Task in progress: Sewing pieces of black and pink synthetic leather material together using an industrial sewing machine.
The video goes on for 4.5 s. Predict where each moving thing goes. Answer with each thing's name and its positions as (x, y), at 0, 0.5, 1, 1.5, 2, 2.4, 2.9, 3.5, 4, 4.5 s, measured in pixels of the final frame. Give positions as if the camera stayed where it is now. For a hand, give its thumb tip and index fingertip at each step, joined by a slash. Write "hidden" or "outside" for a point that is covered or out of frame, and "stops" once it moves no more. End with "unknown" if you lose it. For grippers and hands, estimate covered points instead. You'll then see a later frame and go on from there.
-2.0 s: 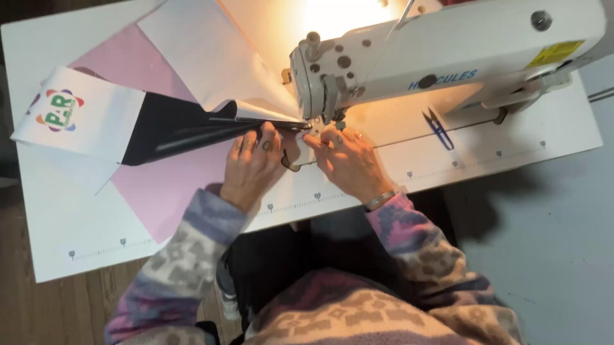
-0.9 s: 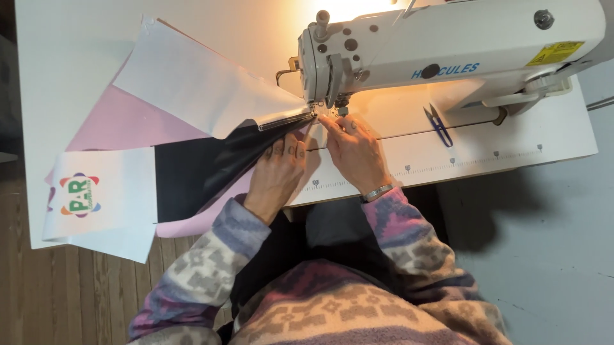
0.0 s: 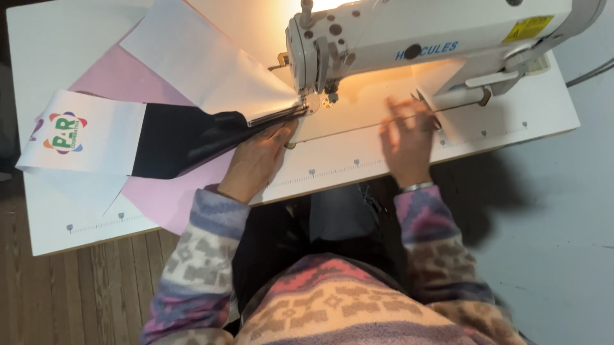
black, pink and white synthetic leather piece: (163, 120) (164, 134) (165, 131) (167, 130) (165, 128) stops
left hand: (282, 147)/(293, 122) (285, 155)/(293, 135) (286, 153)/(294, 133) (283, 153)/(295, 130) (279, 152)/(294, 128) stops
right hand: (385, 123)/(387, 99) (442, 108)/(471, 86) (441, 108)/(472, 86) (441, 108)/(473, 85) (441, 106)/(473, 83) (440, 108)/(473, 82) (440, 106)/(474, 81) (451, 111)/(456, 96) stops

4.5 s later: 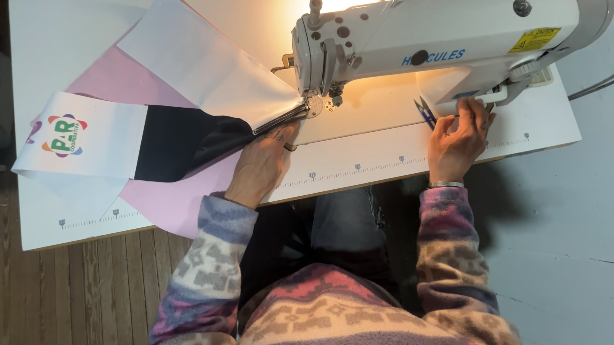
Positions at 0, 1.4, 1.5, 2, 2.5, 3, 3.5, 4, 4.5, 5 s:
black, pink and white synthetic leather piece: (163, 122) (167, 121) (166, 120) (169, 123) (168, 126) (166, 137) (166, 139) (176, 157) (186, 158) (230, 197)
left hand: (279, 151)/(293, 124) (280, 151)/(290, 134) (281, 150)/(291, 128) (289, 147)/(297, 122) (290, 143)/(291, 135) (287, 147)/(294, 124) (289, 158)/(295, 134) (296, 151)/(294, 113) (293, 147)/(309, 124) (283, 118)/(295, 106)
right hand: (453, 116)/(458, 102) (450, 113)/(473, 89) (450, 113)/(473, 88) (450, 114)/(474, 87) (448, 113)/(473, 87) (445, 114)/(472, 88) (434, 136)/(467, 114) (321, 203)/(319, 202) (279, 213)/(274, 207) (285, 221)/(277, 224)

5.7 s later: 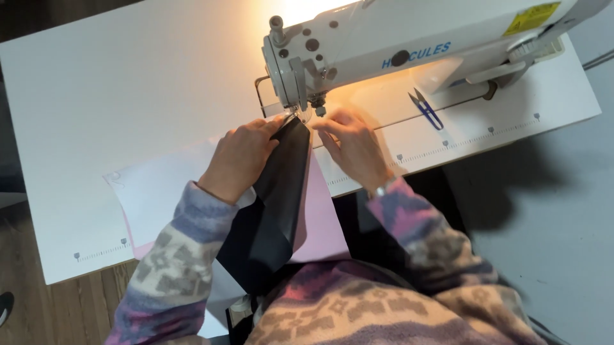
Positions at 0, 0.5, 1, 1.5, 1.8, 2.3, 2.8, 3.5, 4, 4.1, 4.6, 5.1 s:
black, pink and white synthetic leather piece: (254, 216) (253, 199) (252, 193) (262, 200) (263, 203) (242, 193) (248, 190) (265, 199) (245, 191) (245, 194) (261, 195) (263, 196)
left hand: (275, 143)/(281, 116) (265, 132)/(280, 119) (261, 128)/(278, 117) (275, 129)/(289, 123) (275, 131)/(288, 116) (262, 115)/(289, 113) (277, 109)/(292, 113) (280, 123)/(292, 115) (284, 118)/(290, 121) (287, 123)/(275, 122) (281, 124)/(295, 114) (280, 125)/(296, 109)
right hand: (323, 132)/(321, 126) (312, 134)/(311, 129) (312, 137)/(308, 130) (315, 139)/(305, 118) (313, 138)/(303, 116) (312, 137)/(306, 116) (311, 136)/(305, 117) (311, 136)/(307, 118) (312, 138)/(305, 114) (313, 138)/(305, 114) (310, 138)/(302, 120) (311, 131)/(309, 125)

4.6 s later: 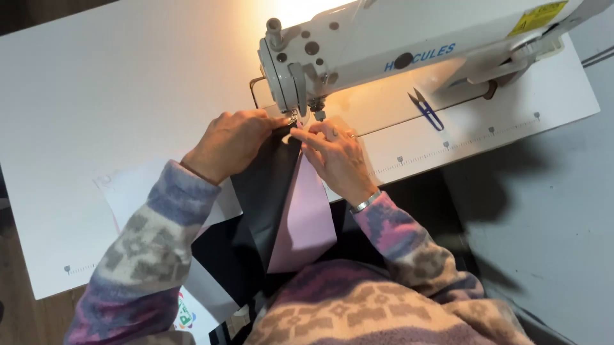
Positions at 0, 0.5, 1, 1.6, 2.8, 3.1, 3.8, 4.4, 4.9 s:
black, pink and white synthetic leather piece: (254, 206) (256, 206) (259, 204) (265, 212) (253, 213) (253, 210) (236, 197) (224, 192) (219, 192)
left hand: (272, 132)/(286, 120) (271, 132)/(288, 115) (272, 131)/(286, 118) (270, 135)/(287, 122) (259, 140)/(273, 130) (264, 137)/(281, 127) (305, 176)/(315, 150) (297, 160)/(304, 147) (300, 151)/(286, 146)
right hand: (303, 145)/(294, 127) (304, 138)/(302, 132) (297, 128)/(308, 115) (303, 158)/(302, 148) (316, 129)/(316, 129) (301, 116)/(309, 119) (311, 113)/(325, 111) (320, 110)/(327, 109) (326, 113)/(336, 115)

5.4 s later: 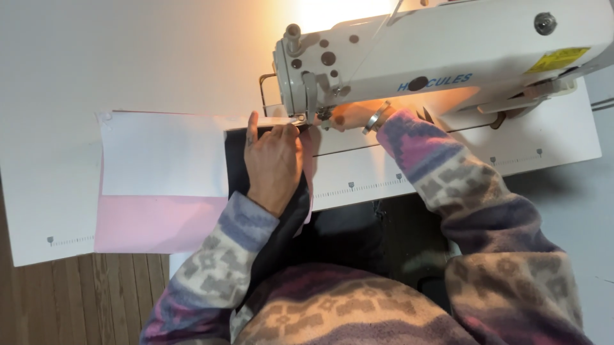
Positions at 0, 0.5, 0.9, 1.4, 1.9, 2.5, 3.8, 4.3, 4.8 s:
black, pink and white synthetic leather piece: (219, 184) (217, 189) (212, 184) (209, 185) (206, 188) (214, 190) (213, 180) (211, 178) (214, 163)
left hand: (296, 140)/(293, 132) (309, 136)/(296, 139) (298, 154)/(296, 151) (297, 161)/(303, 146) (288, 159)/(303, 142) (296, 167)/(306, 150) (291, 152)/(303, 130) (292, 145)/(301, 124) (292, 145)/(306, 126)
right hand: (335, 124)/(346, 124) (334, 129)/(342, 128) (309, 128)/(328, 135) (312, 131)/(320, 130) (319, 132)/(327, 130) (327, 144)/(303, 134) (329, 142)/(314, 135) (331, 141)/(308, 128) (335, 142)/(310, 129)

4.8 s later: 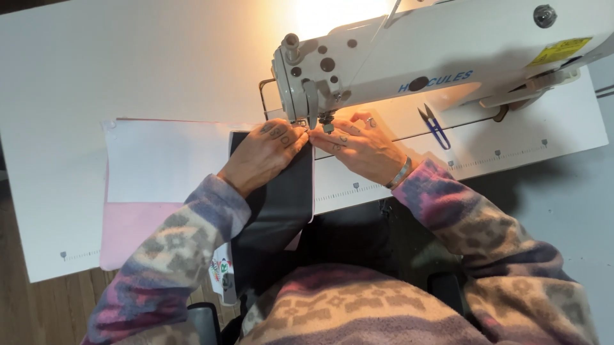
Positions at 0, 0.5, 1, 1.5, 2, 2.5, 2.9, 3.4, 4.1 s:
black, pink and white synthetic leather piece: (216, 171) (215, 179) (215, 181) (215, 179) (215, 177) (219, 178) (220, 188) (224, 193) (225, 195)
left hand: (292, 151)/(305, 131) (287, 150)/(295, 130) (288, 146)/(294, 126) (290, 147)/(294, 129) (288, 151)/(294, 133) (289, 154)/(291, 132) (292, 161)/(292, 135) (293, 161)/(294, 137) (292, 152)/(299, 130)
right hand: (335, 146)/(310, 133) (327, 137)/(304, 131) (329, 140)/(305, 128) (328, 137)/(306, 126) (327, 139)/(305, 123) (327, 145)/(304, 130) (323, 169)/(308, 153) (330, 200)/(322, 190) (329, 221)/(341, 202)

